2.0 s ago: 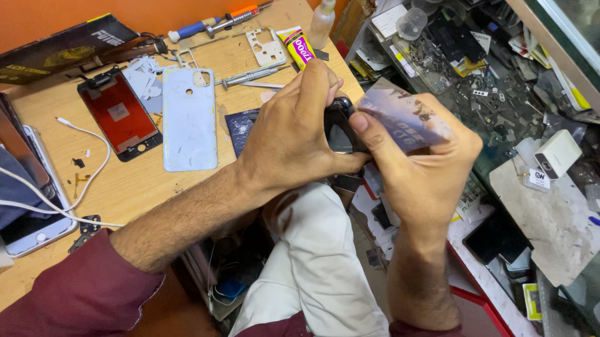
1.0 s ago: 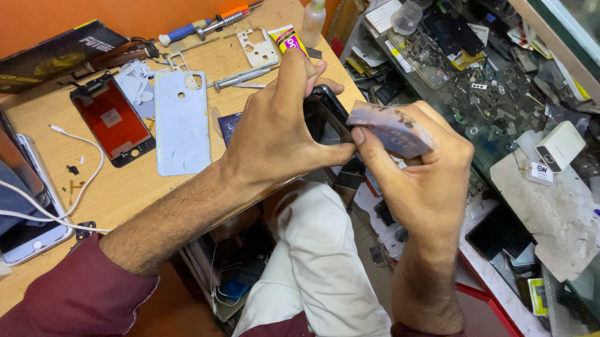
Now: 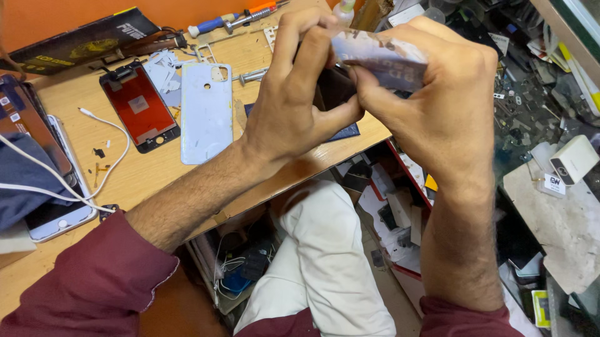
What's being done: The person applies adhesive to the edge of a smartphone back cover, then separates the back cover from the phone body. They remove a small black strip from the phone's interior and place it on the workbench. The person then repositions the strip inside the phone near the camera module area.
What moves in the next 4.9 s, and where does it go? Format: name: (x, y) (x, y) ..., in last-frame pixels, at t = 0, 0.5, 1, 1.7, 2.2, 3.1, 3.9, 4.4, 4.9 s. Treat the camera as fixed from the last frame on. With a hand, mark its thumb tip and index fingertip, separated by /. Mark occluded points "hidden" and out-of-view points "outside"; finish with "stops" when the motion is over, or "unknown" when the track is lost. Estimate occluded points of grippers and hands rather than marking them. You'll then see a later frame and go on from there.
black smartphone body: (336, 86) (346, 91) (343, 85) (342, 84) (336, 90) (321, 96) (310, 81) (305, 87) (305, 89)
black phone back cover: (332, 90) (342, 95) (339, 90) (335, 88) (330, 96) (317, 99) (306, 79) (301, 83) (299, 85)
thin translucent plastic card: (380, 58) (406, 69) (409, 76) (391, 108) (375, 123) (368, 140) (347, 133) (336, 138) (334, 142)
left hand: (358, 92)/(337, 41) (364, 96)/(347, 50) (351, 105)/(345, 32) (358, 90)/(352, 30) (350, 98)/(335, 69) (332, 94)/(329, 71) (295, 76)/(286, 53) (298, 88)/(275, 69) (305, 100)/(267, 75)
right hand: (363, 72)/(367, 50) (366, 78)/(375, 54) (365, 79)/(377, 73) (357, 104)/(368, 100) (340, 123)/(352, 114) (336, 135)/(345, 130) (321, 130)/(331, 121) (312, 134)/(321, 128) (309, 135)/(317, 129)

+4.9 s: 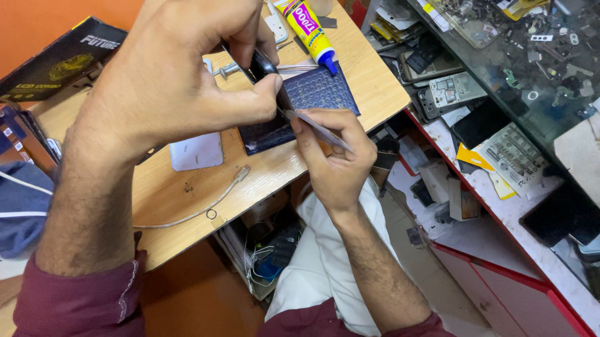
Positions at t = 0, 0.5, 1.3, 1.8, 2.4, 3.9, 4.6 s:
black phone back cover: (261, 74) (259, 77) (263, 87) stops
thin translucent plastic card: (322, 131) (322, 133) (339, 131) (304, 82) stops
small clear dropper bottle: outside outside outside outside outside (361, 138) (358, 139)
left hand: (272, 90)/(219, 69) (267, 90)/(223, 67) (258, 93)/(217, 69) (274, 95)/(242, 61) (278, 93)/(242, 63) (275, 95)/(245, 65) (276, 94)/(246, 66)
right hand: (299, 124)/(307, 116) (298, 127)/(306, 119) (316, 123)/(322, 116) (310, 124)/(284, 78) outside (378, 145)/(371, 132) (372, 144)/(362, 137)

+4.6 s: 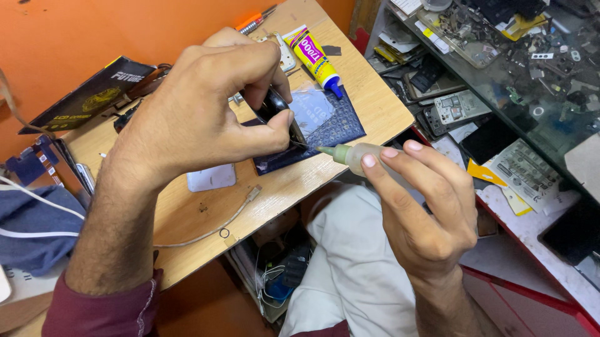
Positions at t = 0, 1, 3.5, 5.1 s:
black smartphone body: (280, 110) (279, 109) (278, 107) (331, 100)
black phone back cover: (274, 110) (273, 109) (273, 112) (323, 102)
small clear dropper bottle: (364, 158) (365, 159) (312, 21) (312, 21)
left hand: (285, 119)/(258, 95) (282, 120)/(245, 102) (294, 122)/(245, 112) (325, 76)/(309, 47)
right hand: (377, 163)/(367, 157) (379, 166)/(366, 158) outside (395, 50)/(325, 28)

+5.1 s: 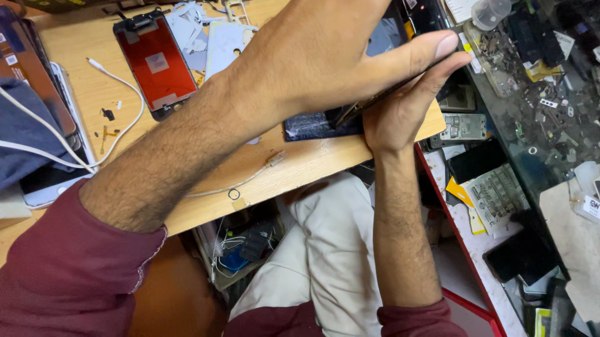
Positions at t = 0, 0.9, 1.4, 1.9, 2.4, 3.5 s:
black smartphone body: (398, 82) (427, 107) (432, 139) hidden hidden (451, 183)
black phone back cover: (389, 82) (375, 103) (372, 133) (517, 93) (508, 99) (321, 29)
left hand: (430, 54)/(404, 16) (465, 46)/(455, 16) (491, 79)/(455, 34) (494, 128)/(488, 63) (497, 126)/(491, 53) outside
right hand: (482, 51)/(412, 2) (467, 122)/(436, 47) (484, 172)/(468, 84) (482, 204)/(478, 107) (478, 220)/(488, 120) (490, 255)/(527, 164)

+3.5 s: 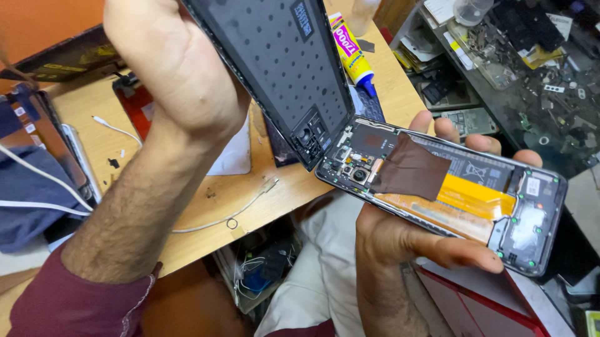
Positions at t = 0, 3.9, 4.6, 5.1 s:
black smartphone body: (441, 192) (364, 123) (321, 130) (321, 130)
right hand: (483, 266)/(520, 162) (353, 148)/(379, 80) (341, 151)/(375, 82) (347, 90)/(318, 67)

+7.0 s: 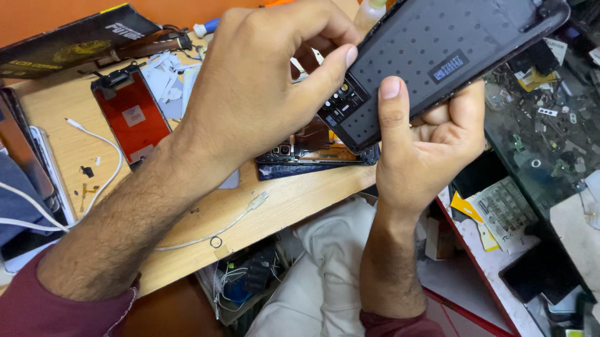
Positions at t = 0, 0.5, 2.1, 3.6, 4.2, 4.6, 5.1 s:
black phone back cover: (436, 61) (437, 60) hidden (285, 74) stops
left hand: (348, 55)/(349, 43) (344, 61)/(333, 57) (327, 62)/(316, 67) (314, 157)/(297, 154) (320, 143)/(303, 144) (275, 150)/(268, 138) (267, 176)/(271, 161)
right hand: (394, 81)/(432, 59) (389, 84)/(424, 69) unknown

